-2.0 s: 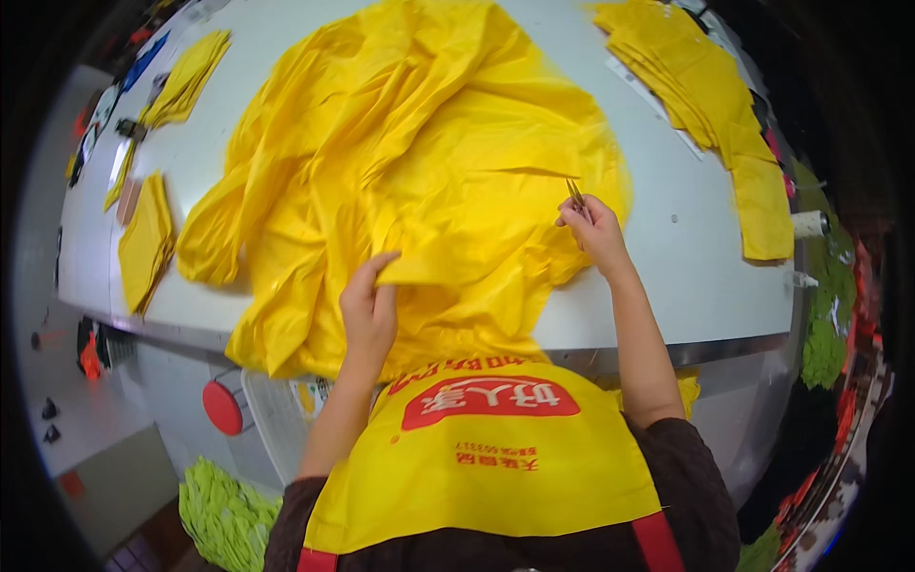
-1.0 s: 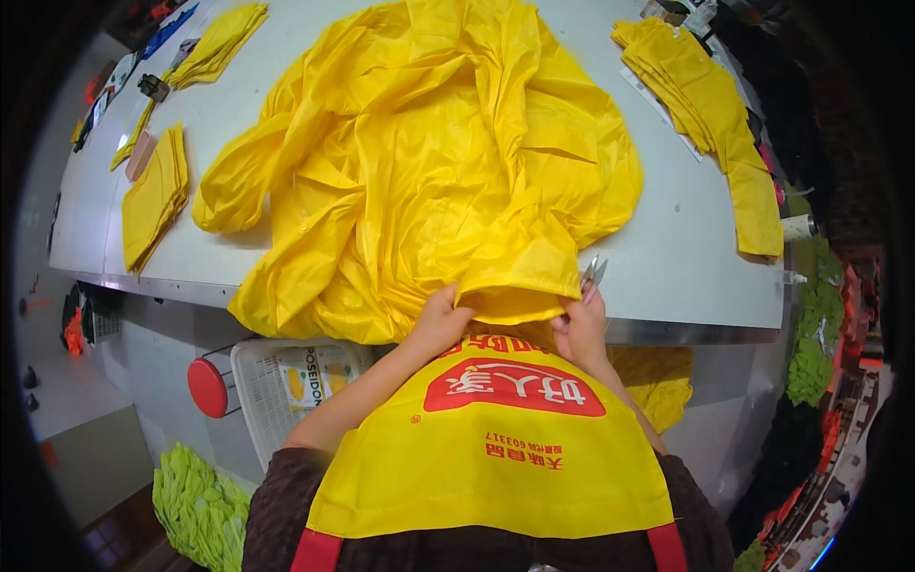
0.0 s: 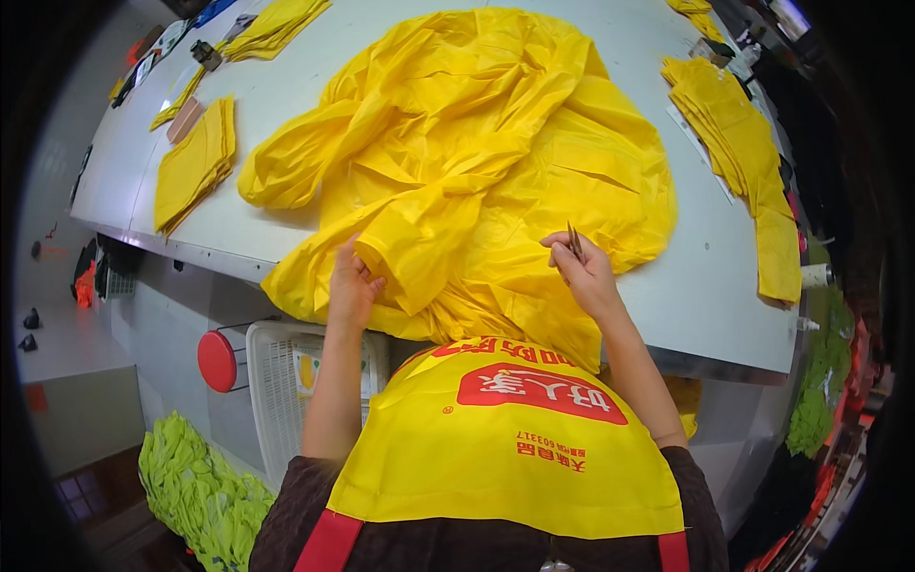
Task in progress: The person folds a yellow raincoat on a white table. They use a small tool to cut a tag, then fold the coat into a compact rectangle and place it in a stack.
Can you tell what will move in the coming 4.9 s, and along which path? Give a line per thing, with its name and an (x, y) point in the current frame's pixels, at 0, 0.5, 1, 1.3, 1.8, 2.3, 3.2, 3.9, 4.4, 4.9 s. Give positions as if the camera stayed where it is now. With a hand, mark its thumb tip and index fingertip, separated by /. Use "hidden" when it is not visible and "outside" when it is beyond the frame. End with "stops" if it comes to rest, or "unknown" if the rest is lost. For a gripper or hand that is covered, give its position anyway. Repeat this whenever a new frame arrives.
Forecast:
yellow raincoat: (465, 179) (466, 179) (482, 182) (479, 184) (482, 179) (481, 178) (485, 185) stops
pink thread snips: (575, 245) (501, 274) (563, 263) (584, 251) (580, 273) (571, 300) (573, 311) (591, 275) (594, 282) (580, 336)
left hand: (355, 247)/(364, 240) (421, 256)/(428, 246) (492, 267)/(509, 230) (511, 255)/(525, 261) (516, 236)/(535, 254) (523, 242)/(531, 262) (536, 236)/(541, 273) (556, 254)/(561, 280) (556, 269)/(560, 284) (542, 252)/(559, 252)
right hand: (555, 247)/(546, 246) (482, 285)/(496, 255) (554, 270)/(548, 255) (561, 261)/(554, 261) (555, 268)/(562, 243) (558, 285)/(559, 277) (573, 297)/(571, 290) (567, 272)/(571, 259) (573, 269)/(582, 266) (562, 347)/(552, 332)

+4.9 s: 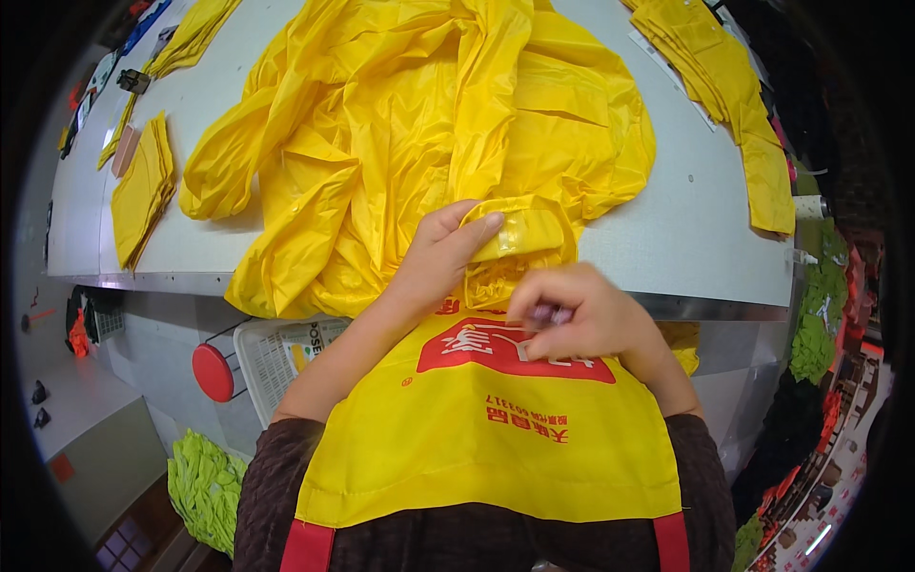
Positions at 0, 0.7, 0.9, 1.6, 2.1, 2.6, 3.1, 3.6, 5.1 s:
yellow raincoat: (422, 154) (428, 154) (428, 153) (428, 154) (428, 152) (427, 153) (423, 150) (418, 153) (457, 157)
pink thread snips: (549, 315) (564, 232) (563, 231) (559, 232) (556, 230) (580, 208) (566, 215) (539, 237) (721, 245)
left hand: (494, 217)/(516, 212) (497, 218)/(518, 227) (497, 215)/(518, 225) (505, 219)/(526, 226) (506, 219)/(527, 226) (510, 216)/(532, 222) (462, 211)/(461, 211) (447, 203)/(463, 245) (495, 230)/(493, 226)
right hand: (529, 331)/(515, 313) (575, 250)/(573, 217) (571, 250)/(569, 217) (566, 253)/(562, 219) (566, 249)/(566, 215) (562, 226)/(572, 201) (540, 233)/(541, 230) (541, 255)/(551, 229) (644, 198)/(632, 170)

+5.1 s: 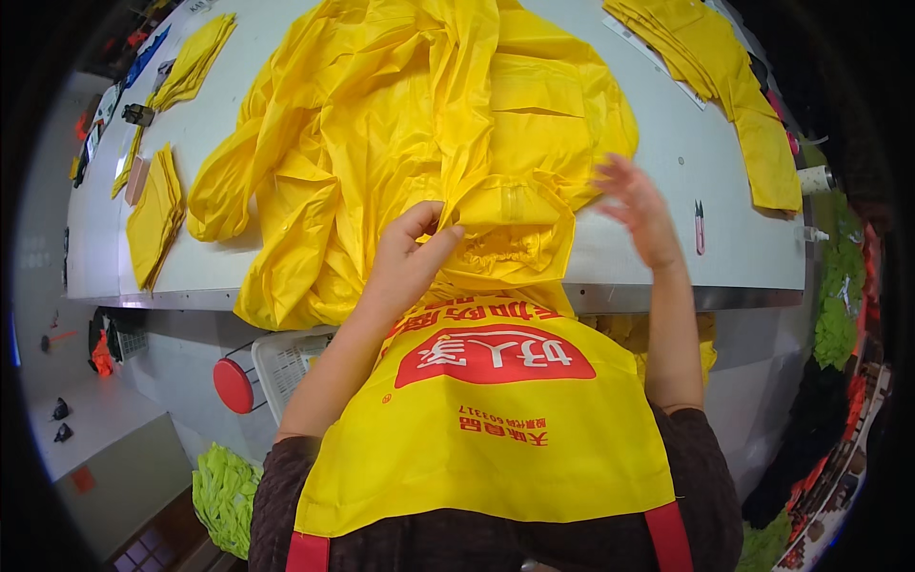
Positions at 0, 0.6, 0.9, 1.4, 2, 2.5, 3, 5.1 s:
yellow raincoat: (415, 164) (446, 140) (437, 162) (433, 156) (373, 159) (288, 262) (250, 507) (408, 142)
left hand: (456, 230)/(457, 227) (474, 317)/(485, 285) (182, 208)/(190, 185) (393, 296)/(391, 279) (491, 155)/(479, 100) (278, 396)/(273, 373) (185, 559)/(179, 567) (367, 231)/(332, 201)
right hand: (618, 183)/(609, 156) (541, 339)/(536, 324) (574, 233)/(573, 234) (604, 328)/(600, 320) (654, 186)/(662, 166) (436, 150)/(421, 118) (342, 480)/(348, 467) (788, 168)/(784, 134)

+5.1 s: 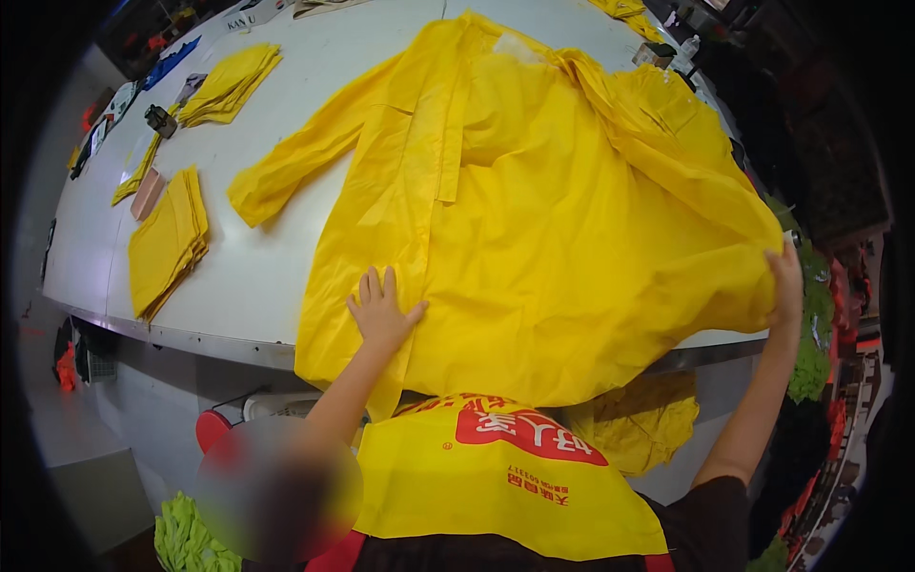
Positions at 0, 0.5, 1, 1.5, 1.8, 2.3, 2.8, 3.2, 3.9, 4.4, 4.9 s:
yellow raincoat: (493, 229) (490, 224) (505, 223) (510, 221) (509, 213) (500, 204) (494, 214) (491, 213) (480, 208) (472, 198) (476, 194)
left hand: (419, 304)/(387, 271) (493, 249)/(474, 239) (534, 256)/(545, 262) (519, 248)/(508, 247) (521, 236)/(511, 235) (496, 213)/(482, 228) (515, 259)/(510, 264) (520, 263)/(518, 260) (523, 244)/(520, 252) (475, 228)/(468, 222) (434, 210)/(431, 198)
right hand: (767, 253)/(765, 227) (611, 354)/(634, 324) (614, 432)/(626, 425) (534, 294)/(536, 259) (529, 286)/(535, 276) (519, 268)/(526, 285) (530, 267)/(536, 286) (536, 257)/(534, 237) (507, 307)/(504, 313) (528, 259)/(525, 264) (546, 182)/(532, 175)

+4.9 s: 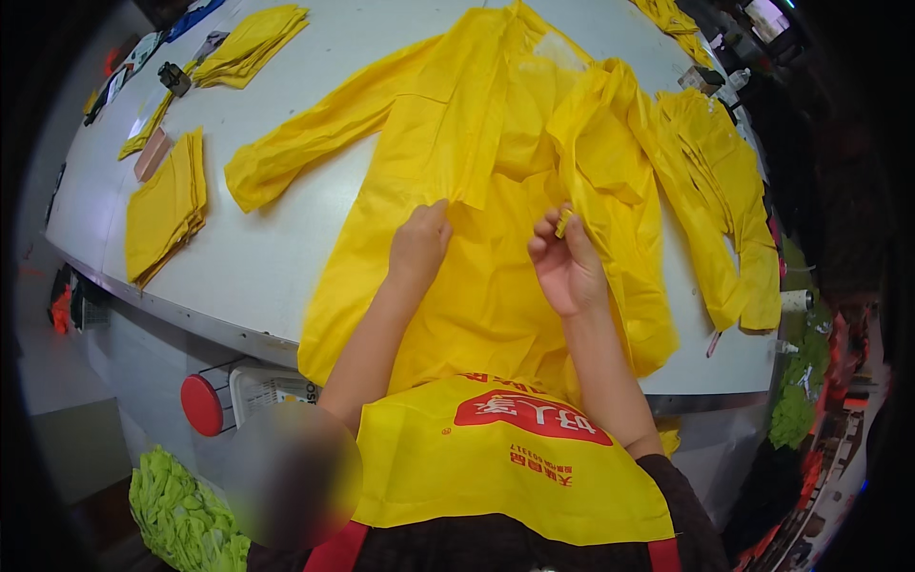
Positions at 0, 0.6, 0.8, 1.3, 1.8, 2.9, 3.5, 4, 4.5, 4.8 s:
yellow raincoat: (493, 214) (510, 220) (508, 226) (530, 232) (535, 240) (532, 244) (543, 239) (505, 216) (475, 254) (493, 257)
left hand: (445, 221)/(443, 207) (490, 305)/(492, 285) (501, 299)/(513, 299) (527, 264)/(525, 270) (522, 259)/(532, 262) (515, 275)/(517, 285) (452, 279)/(444, 281) (378, 216)/(374, 222) (306, 205)/(303, 203) (304, 227)/(303, 226)
right hand: (574, 219)/(560, 207) (519, 228)/(515, 225) (527, 234)/(523, 227) (546, 270)/(543, 263) (550, 285)/(542, 280) (541, 298)/(545, 294) (655, 256)/(667, 246) (705, 309)/(702, 305) (661, 425)/(665, 425) (657, 240)/(663, 241)

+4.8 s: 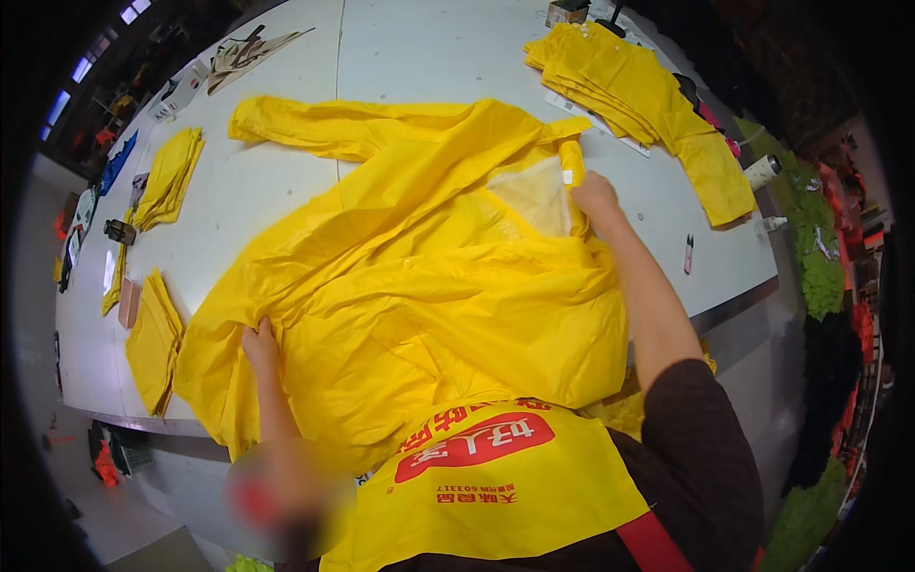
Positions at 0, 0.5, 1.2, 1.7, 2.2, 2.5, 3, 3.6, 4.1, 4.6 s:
yellow raincoat: (422, 279) (433, 260) (401, 290) (350, 329) (361, 313) (382, 299) (404, 287) (415, 270) (416, 266) (422, 261)
left hand: (264, 319)/(265, 318) (234, 360)/(235, 355) (288, 363)/(280, 380) (298, 380)/(296, 354) (293, 380)/(290, 357) (288, 382)/(285, 357) (274, 372)/(271, 362) (256, 331)/(237, 326) (468, 230)/(464, 228) (462, 225)/(456, 226)
right hand: (578, 188)/(587, 186) (633, 124)/(637, 120) (418, 294)/(408, 271) (419, 343)/(411, 337) (301, 372)/(320, 361) (307, 372)/(323, 365) (394, 285)/(397, 285) (567, 157)/(567, 155) (540, 179)/(541, 176) (545, 179)/(544, 178)

